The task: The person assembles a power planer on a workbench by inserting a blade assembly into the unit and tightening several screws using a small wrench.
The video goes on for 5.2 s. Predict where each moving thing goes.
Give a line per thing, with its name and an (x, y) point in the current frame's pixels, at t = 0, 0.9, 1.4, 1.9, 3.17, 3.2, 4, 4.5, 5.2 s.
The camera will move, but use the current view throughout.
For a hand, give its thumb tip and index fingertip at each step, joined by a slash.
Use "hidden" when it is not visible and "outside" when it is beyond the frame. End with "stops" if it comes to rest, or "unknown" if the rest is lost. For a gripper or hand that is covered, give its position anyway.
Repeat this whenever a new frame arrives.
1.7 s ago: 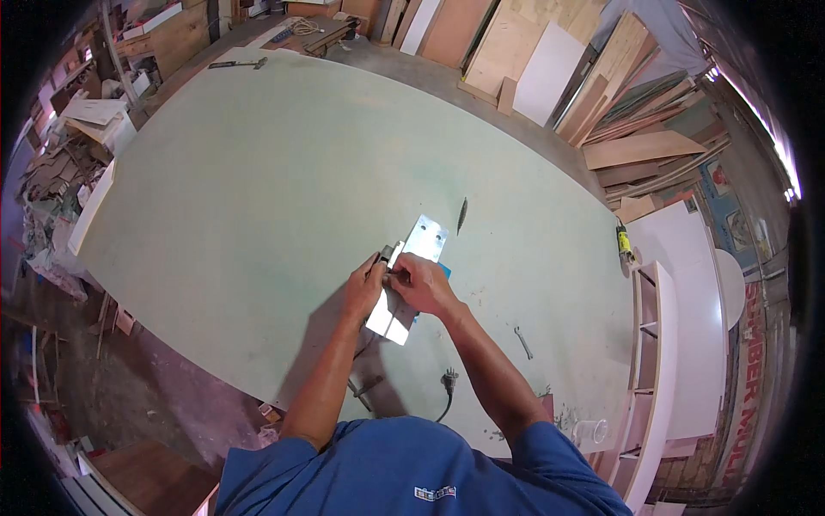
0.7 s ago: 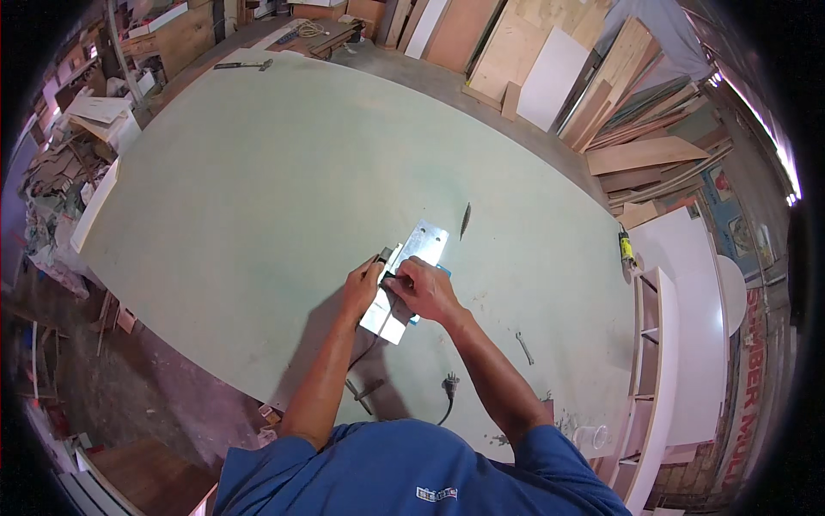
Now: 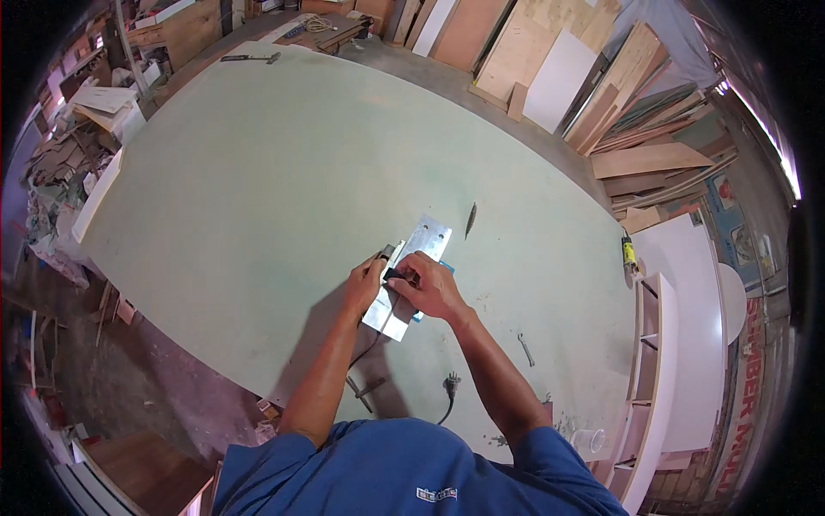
small dark screw: (396, 276) (395, 276) (398, 277) (396, 276) (395, 276) (394, 276) (395, 276) (408, 283) (412, 287)
left hand: (380, 260)/(384, 258) (381, 260)/(382, 254) (384, 260)/(381, 252) (383, 261)/(381, 254) (383, 261)/(382, 253) (383, 261)/(381, 253) (379, 259)/(381, 257) (370, 253)/(374, 258) (368, 257)/(366, 260)
right hand: (396, 281)/(402, 275) (396, 279)/(402, 273) (398, 283)/(402, 275) (399, 281)/(403, 273) (399, 280)/(400, 273) (399, 280)/(400, 273) (400, 281)/(399, 275) (406, 282)/(413, 279) (467, 331)/(474, 326)

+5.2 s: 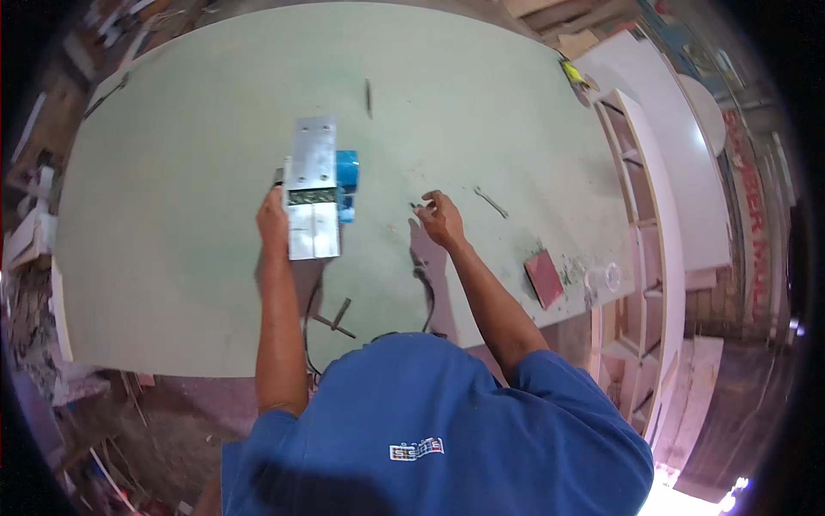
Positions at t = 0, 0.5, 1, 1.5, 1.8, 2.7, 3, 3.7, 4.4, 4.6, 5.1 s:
blue power planer with silver sole plate: (316, 191) (330, 188) (330, 185) (331, 184) (328, 185) (329, 184) (329, 183) (327, 187) (330, 184) stops
small dark screw: (414, 206) (379, 184) (334, 192) hidden hidden hidden hidden hidden hidden hidden hidden
left hand: (279, 189)/(282, 192) (290, 187)/(293, 181) (295, 182)/(294, 176) (295, 183)/(291, 175) (293, 182)/(294, 176) (292, 183)/(292, 175) (292, 182)/(294, 175) (291, 186)/(292, 179) (297, 181)/(292, 176) (295, 182)/(292, 176) (301, 180)/(299, 177)
right hand: (421, 211)/(427, 203) (388, 186)/(384, 182) (342, 191)/(339, 186) (337, 196)/(332, 195) (333, 196)/(325, 192) (318, 197)/(336, 187) (322, 196)/(332, 185) (314, 199)/(330, 189) (323, 195)/(334, 185) stops

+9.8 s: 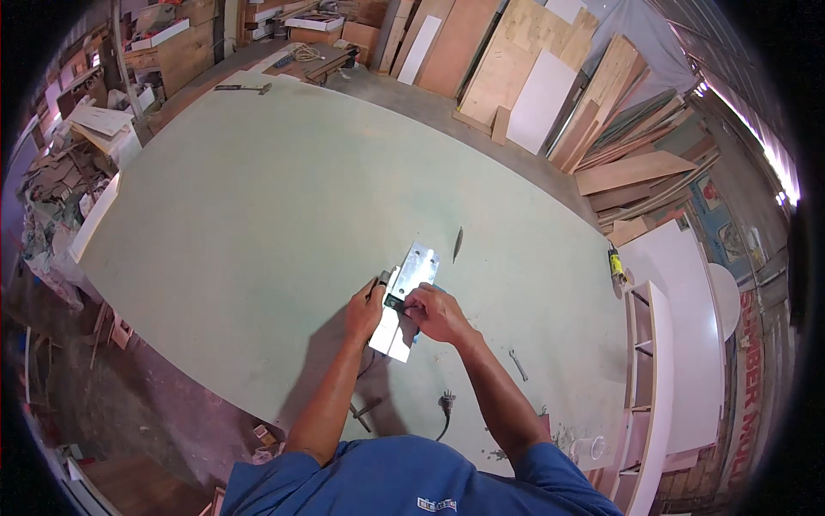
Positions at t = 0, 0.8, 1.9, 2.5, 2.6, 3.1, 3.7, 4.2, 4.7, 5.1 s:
blue power planer with silver sole plate: (404, 301) (403, 300) (404, 301) (419, 317) (426, 322) (431, 330) (401, 308) stops
small silver wrench: (518, 365) (518, 365) (518, 365) (518, 365) (519, 362) (511, 366) (473, 354) (451, 334) stops
left hand: (379, 286)/(378, 278) (379, 285)/(377, 280) (378, 284)/(380, 285) (405, 297)/(399, 284) (414, 301)/(407, 286) (423, 314)/(407, 292) (388, 285)/(386, 278) unknown
right hand: (406, 312)/(413, 307) (404, 309)/(409, 305) (456, 332)/(462, 333) (512, 378)/(518, 373) (515, 370)/(521, 366) (504, 371)/(507, 371) (463, 356)/(450, 354) (439, 336)/(434, 336) (434, 333)/(432, 331) (432, 332)/(434, 329)

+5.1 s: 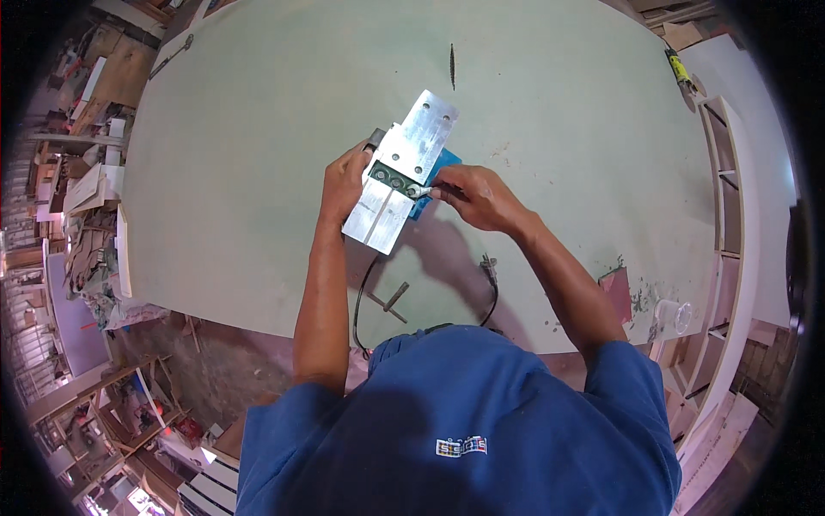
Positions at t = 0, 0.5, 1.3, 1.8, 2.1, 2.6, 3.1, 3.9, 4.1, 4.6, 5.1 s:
right hand: (434, 195)/(438, 188) (447, 199)/(452, 206) (444, 193)/(454, 197) (434, 203)/(441, 209) (437, 205)/(439, 213) (443, 190)/(450, 196) (437, 188)/(439, 191) (437, 203)/(439, 213) (440, 189)/(452, 198) (442, 187)/(453, 196) (437, 185)/(440, 190)

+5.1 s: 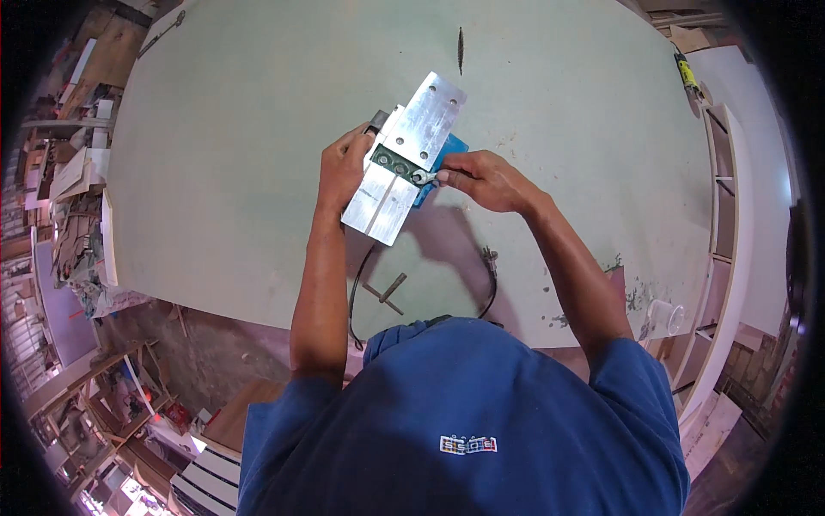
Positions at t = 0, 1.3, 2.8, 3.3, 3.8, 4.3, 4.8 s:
blue power planer with silver sole plate: (405, 160) (413, 161) (441, 165) stops
small silver wrench: (443, 177) (453, 184) (461, 195) (461, 188) (446, 205) (471, 185) (462, 177)
small dark screw: (418, 178) (428, 175) (457, 187) stops
small dark screw: (401, 168) (401, 168) (444, 182) (441, 183) stops
left hand: (369, 136)/(372, 129) (379, 132)/(373, 129) (423, 151)/(391, 134) stops
right hand: (440, 175)/(442, 180) (442, 180)/(459, 183) (462, 193)/(462, 197) (457, 188)/(459, 192) (450, 205)/(449, 211) (470, 185)/(467, 186) (462, 175)/(464, 176)

